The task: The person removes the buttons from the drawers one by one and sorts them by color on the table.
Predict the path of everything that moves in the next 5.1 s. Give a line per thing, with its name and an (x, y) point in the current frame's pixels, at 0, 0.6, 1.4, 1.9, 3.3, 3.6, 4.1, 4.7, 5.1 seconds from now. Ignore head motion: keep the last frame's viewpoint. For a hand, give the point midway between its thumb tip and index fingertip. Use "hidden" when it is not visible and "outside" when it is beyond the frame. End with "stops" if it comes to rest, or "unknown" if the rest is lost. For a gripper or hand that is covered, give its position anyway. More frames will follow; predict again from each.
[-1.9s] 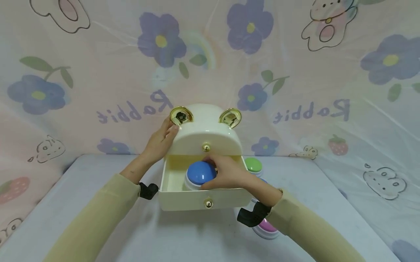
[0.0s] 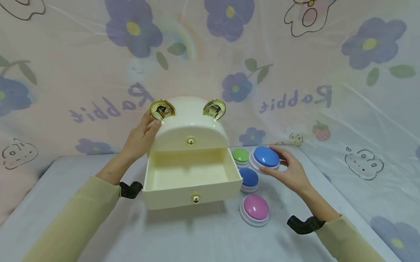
blue round button: (265, 158) (271, 169) (274, 177) stops
cream rectangular drawer with gold knob: (193, 182) (193, 182) (193, 182) (193, 182) (193, 182) (193, 182) (194, 181) (191, 173) (190, 167)
left hand: (158, 113) (158, 110) (161, 105) stops
right hand: (269, 158) (274, 168) (277, 177) (278, 178) (222, 190) (206, 202) (195, 204) (191, 189) (190, 178)

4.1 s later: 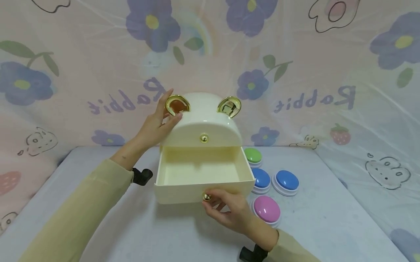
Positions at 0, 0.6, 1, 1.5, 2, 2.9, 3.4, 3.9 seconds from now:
cream rectangular drawer with gold knob: (205, 179) (203, 171) (202, 164) (201, 160) stops
right hand: (206, 202) (203, 187) (202, 175) (202, 166) (202, 161) (202, 177) (200, 177) (201, 182)

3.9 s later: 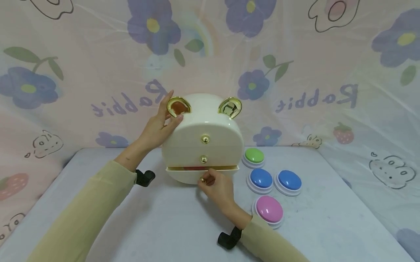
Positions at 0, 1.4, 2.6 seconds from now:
cream curved drawer with gold knob: (202, 175) (203, 191) (204, 192)
right hand: (203, 183) (204, 203) (194, 184)

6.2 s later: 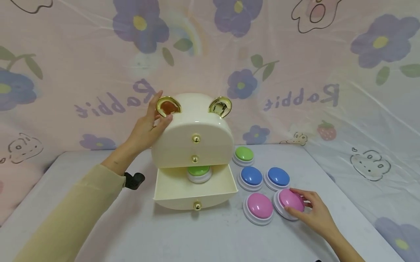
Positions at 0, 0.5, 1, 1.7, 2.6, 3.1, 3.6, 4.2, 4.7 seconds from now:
green round button: (199, 172) (199, 172) (199, 172) (199, 172) (197, 173) (193, 176) (190, 187) (197, 184) (209, 177)
right hand: (290, 200) (286, 194) (263, 177) (226, 168) (202, 177) (198, 178) (193, 188) (196, 184) (209, 176)

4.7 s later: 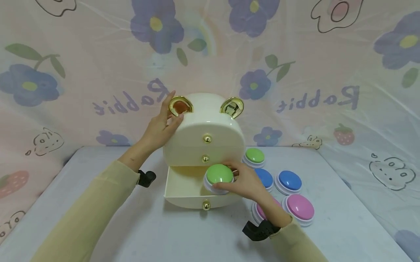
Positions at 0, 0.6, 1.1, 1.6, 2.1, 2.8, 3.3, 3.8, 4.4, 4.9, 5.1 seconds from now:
green round button: (219, 178) (242, 174) (258, 171) (265, 167) (271, 157) (279, 154) (278, 157) stops
right hand: (219, 176) (243, 172) (259, 169) (267, 164) (273, 154) (282, 151) (283, 155) (282, 153) (269, 154) (250, 170) (241, 178)

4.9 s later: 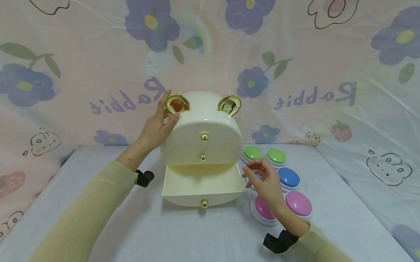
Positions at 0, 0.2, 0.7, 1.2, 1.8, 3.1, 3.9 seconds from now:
cream curved drawer with gold knob: (203, 186) (203, 186) (203, 186) (203, 186) (204, 185) (201, 173) (202, 172)
right hand: (248, 168) (239, 176) (220, 196) (206, 210) (203, 208) (201, 180) (205, 179)

